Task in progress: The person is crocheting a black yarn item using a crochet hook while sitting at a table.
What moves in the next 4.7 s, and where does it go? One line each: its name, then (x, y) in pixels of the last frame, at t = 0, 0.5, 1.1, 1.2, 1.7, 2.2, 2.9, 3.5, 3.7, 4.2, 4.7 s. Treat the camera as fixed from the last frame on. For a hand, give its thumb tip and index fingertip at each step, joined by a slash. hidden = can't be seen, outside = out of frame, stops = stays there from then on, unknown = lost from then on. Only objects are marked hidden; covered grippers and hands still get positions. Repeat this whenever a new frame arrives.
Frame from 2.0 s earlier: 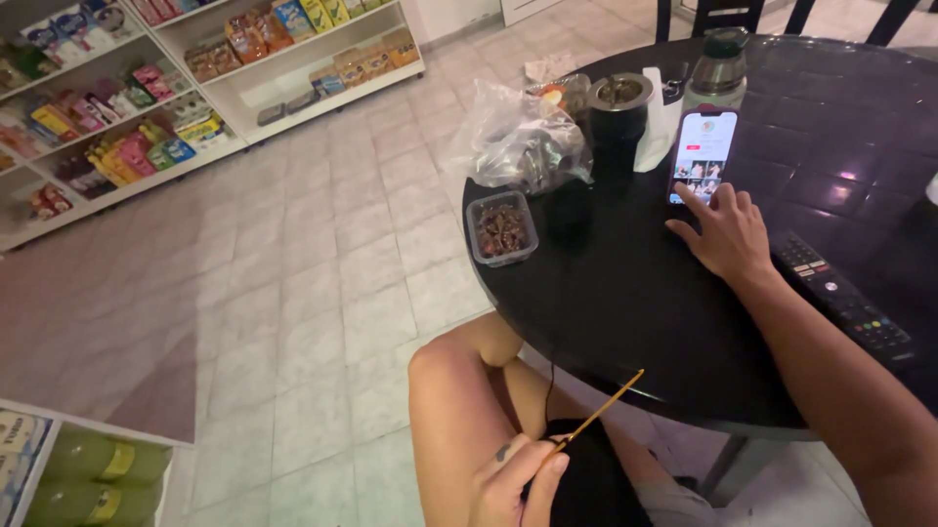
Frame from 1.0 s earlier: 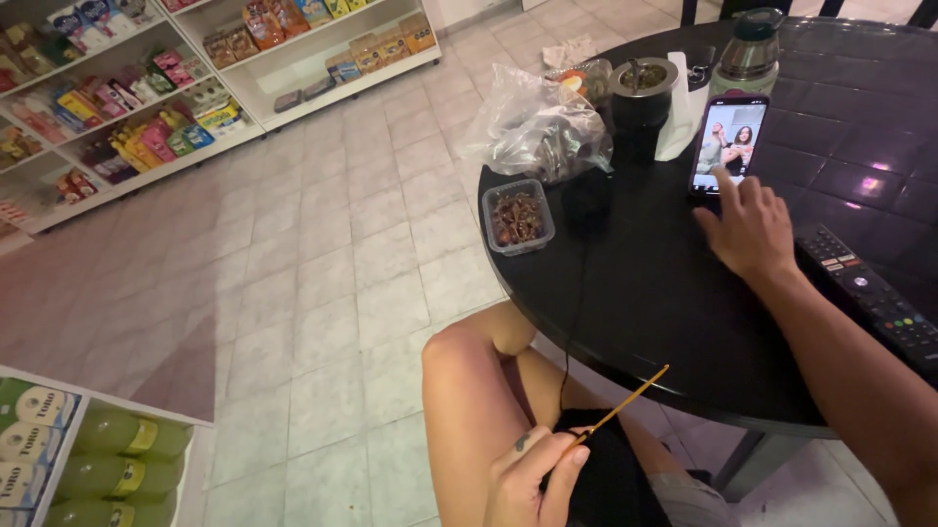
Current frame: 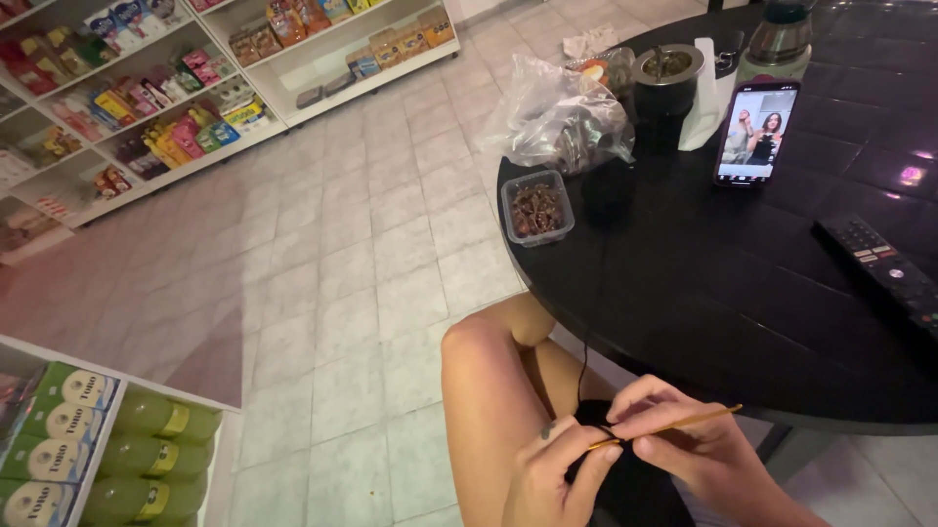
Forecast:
gold crochet hook: (667, 427) (664, 428) (681, 453) (683, 440) (662, 422) (685, 422) (692, 402) (711, 393) (723, 412) (703, 457) (689, 444)
black crocheted piece: (630, 476) (619, 467) (605, 479) (608, 477) (637, 462) (640, 466) (648, 455) (646, 460) (644, 461) (634, 461) (641, 459)
left hand: (612, 445)/(616, 442) (571, 464)/(587, 451) (558, 470)/(570, 492) (555, 462)/(569, 480) (630, 502)/(597, 486) (629, 460)/(609, 484) (633, 449)/(639, 433) (631, 451)/(642, 440) (627, 448)/(636, 435) (624, 441)/(627, 425) (626, 454)/(634, 441)
right hand: (634, 443)/(616, 442) (638, 441)/(623, 439) (674, 466)/(649, 461) (669, 455)/(658, 452) (642, 436)/(634, 450) (665, 434)/(675, 431) (679, 410)/(692, 407) (705, 393)/(734, 368) (716, 402)/(767, 388) (691, 451)/(737, 453) (707, 433)/(749, 443)

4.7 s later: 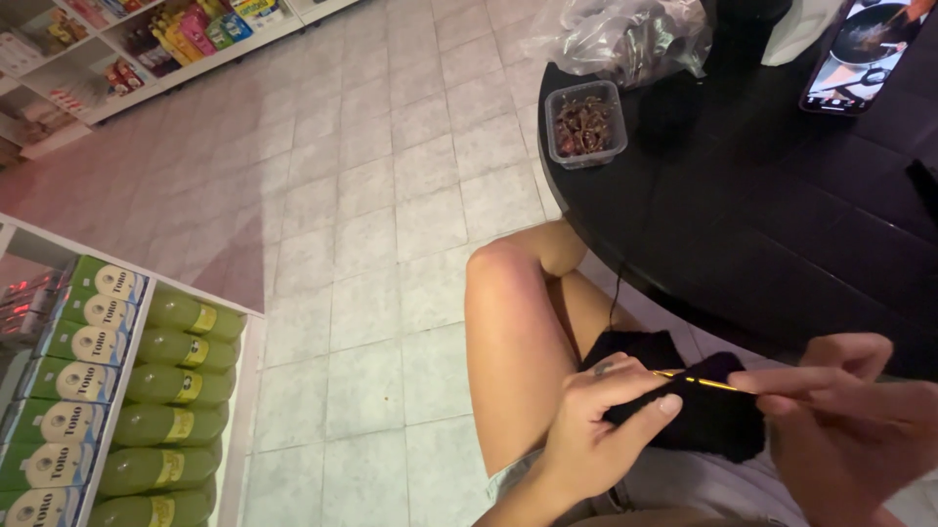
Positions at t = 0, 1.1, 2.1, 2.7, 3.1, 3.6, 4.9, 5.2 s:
gold crochet hook: (747, 391) (715, 393) (767, 356) (763, 365) (745, 416) (744, 395) (773, 408) (776, 386)
black crocheted piece: (692, 401) (694, 401) (675, 424) (686, 417) (680, 411) (696, 412) (678, 433) (666, 435)
left hand: (677, 395)/(685, 382) (688, 396)/(700, 379) (673, 445)/(686, 441) (686, 416)/(686, 412) (684, 399)/(681, 392) (681, 407)/(687, 397) (686, 469)/(685, 465) (677, 489)/(682, 478)
right hand: (769, 382)/(823, 397) (715, 405)/(725, 409) (765, 352)/(777, 345) (769, 357)/(794, 350) (748, 425)/(745, 433) (759, 393)/(776, 404) (793, 400)/(810, 396) (776, 380)/(782, 382)

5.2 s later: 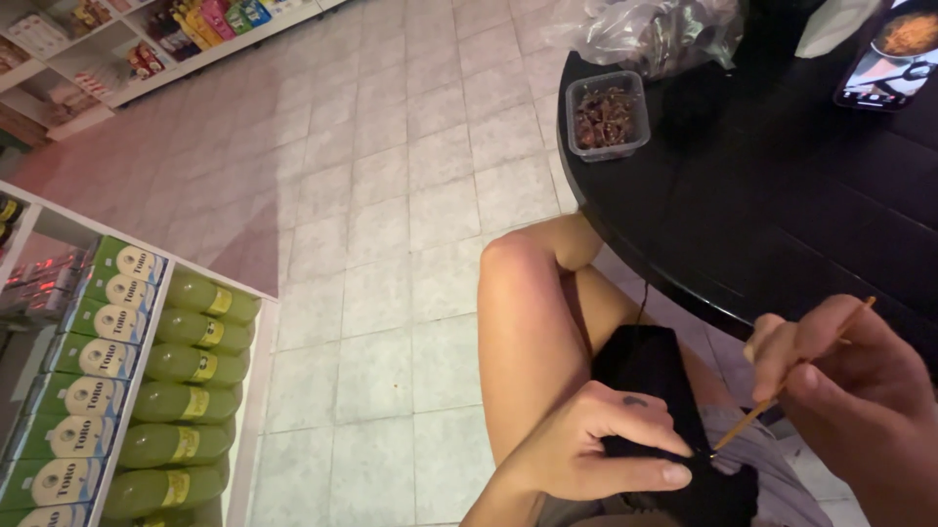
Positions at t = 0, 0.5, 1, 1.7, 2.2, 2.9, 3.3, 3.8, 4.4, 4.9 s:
gold crochet hook: (793, 375) (776, 408) (715, 411) (773, 405) (728, 417) (793, 378) (783, 354) (774, 381) (690, 388) (763, 384)
black crocheted piece: (677, 422) (683, 405) (680, 404) (688, 403) (694, 397) (685, 416) (682, 419) (682, 401) (683, 398) (695, 402)
left hand: (686, 475)/(692, 464) (698, 424)/(694, 422) (686, 389)/(672, 385) (674, 405)/(677, 405) (682, 373)/(672, 367) (693, 446)/(681, 449) (684, 456)/(683, 453) (693, 410)/(690, 404) (683, 381)/(671, 378) (664, 387)/(664, 393)
right hand: (794, 369)/(800, 371) (789, 392)/(799, 388) (714, 457)/(721, 437) (808, 393)/(814, 399) (742, 462)/(735, 441) (800, 373)/(813, 364) (788, 349)/(790, 346) (786, 364)/(794, 368) (702, 420)/(718, 428) (805, 386)/(782, 368)

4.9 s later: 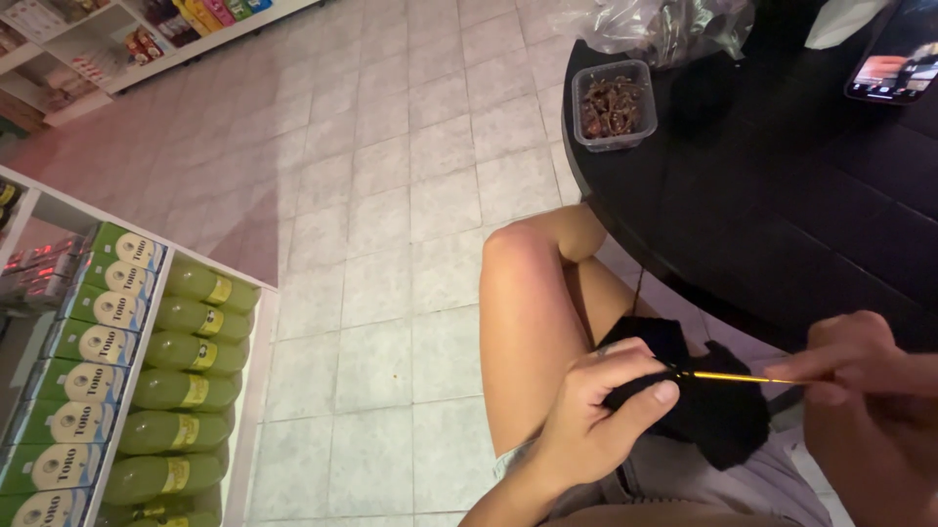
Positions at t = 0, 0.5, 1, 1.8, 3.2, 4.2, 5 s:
gold crochet hook: (769, 381) (731, 405) (741, 379) (740, 348) (745, 350) (781, 385) (795, 387)
black crocheted piece: (701, 398) (696, 387) (706, 397) (686, 407) (740, 396) (723, 394) (719, 395)
left hand: (671, 383)/(670, 389) (679, 364)/(671, 349) (704, 403)/(693, 404) (697, 424)/(664, 430) (698, 401)/(692, 403) (694, 372)/(703, 351) (697, 390)/(705, 383)
right hand: (812, 384)/(789, 366) (762, 435)/(776, 464) (768, 382)/(778, 388) (749, 330)/(755, 339) (749, 350)/(744, 353) (809, 412)/(824, 403) (844, 382)/(853, 385)

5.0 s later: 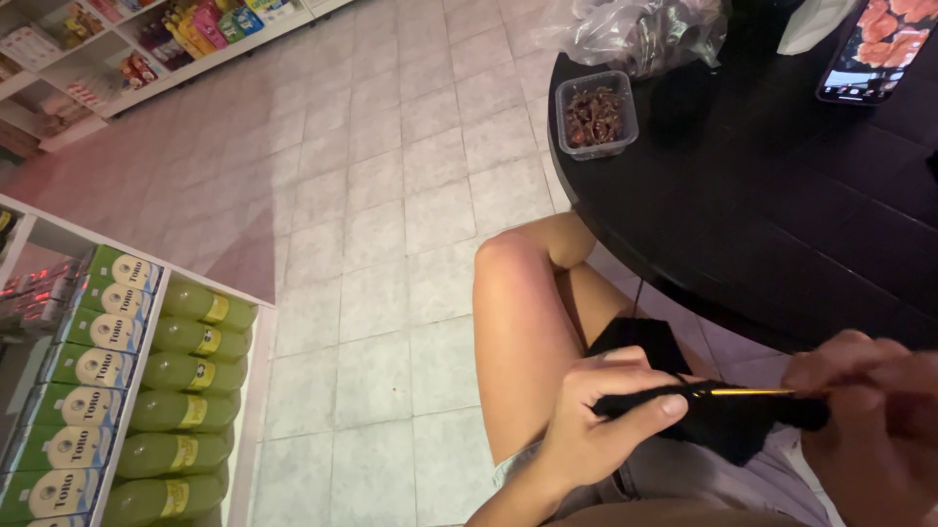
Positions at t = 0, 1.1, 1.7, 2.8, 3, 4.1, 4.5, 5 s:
gold crochet hook: (781, 392) (795, 398) (786, 390) (787, 394) (783, 406) (795, 378) (729, 425) (785, 401)
black crocheted piece: (706, 403) (690, 414) (684, 425) (715, 414) (717, 416) (716, 413) (696, 407) (690, 410)
left hand: (684, 399)/(692, 391) (709, 453)/(710, 445) (695, 461)/(699, 455) (703, 405)/(699, 392) (704, 404)/(693, 387) (705, 409)/(701, 393) (693, 390)/(686, 374) (712, 453)/(704, 450)
right hand: (828, 385)/(836, 389) (827, 370)/(841, 375) (805, 364)/(809, 367) (835, 376)/(847, 369) (844, 400)/(869, 405) (812, 366)/(837, 371) (763, 498)/(737, 453) (831, 384)/(833, 383)

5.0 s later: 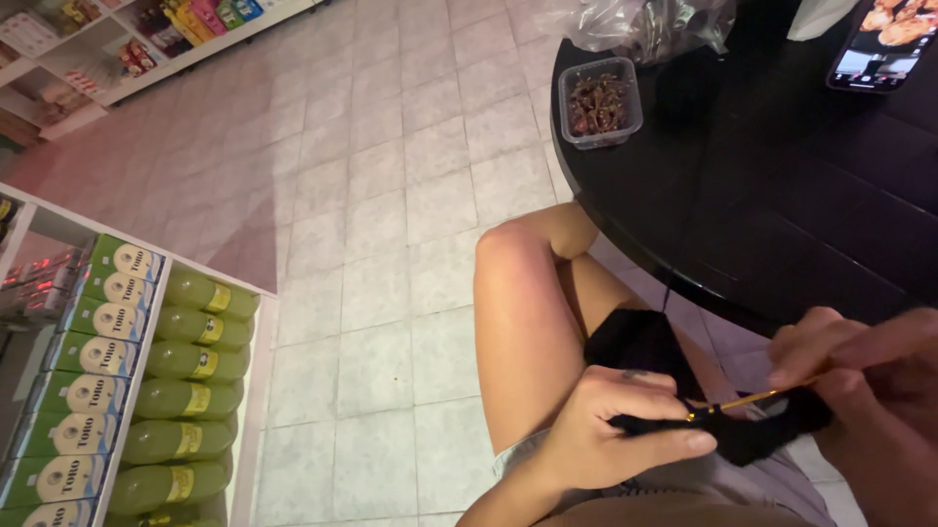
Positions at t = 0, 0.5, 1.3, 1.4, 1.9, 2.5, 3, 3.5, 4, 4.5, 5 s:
gold crochet hook: (784, 389) (792, 368) (766, 397) (757, 406) (764, 384) (752, 388) (728, 391) (785, 387) (779, 363) (774, 385) (726, 405)
left hand: (710, 441)/(702, 438) (695, 474)/(702, 460) (699, 386)/(680, 374) (696, 381)/(675, 371) (693, 388)/(704, 368) (685, 371)/(680, 348) (701, 396)/(708, 387) (704, 449)/(697, 448) (693, 469)/(698, 460) (699, 399)/(692, 390) (687, 379)/(675, 368)
right hand: (832, 372)/(833, 371) (807, 344)/(810, 364) (829, 416)/(829, 405) (808, 451)/(798, 449) (813, 376)/(819, 406) (799, 401)/(784, 410) (778, 402)/(755, 415) (826, 367)/(799, 386) (793, 339)/(794, 354) (817, 368)/(802, 376) (755, 497)/(743, 439)

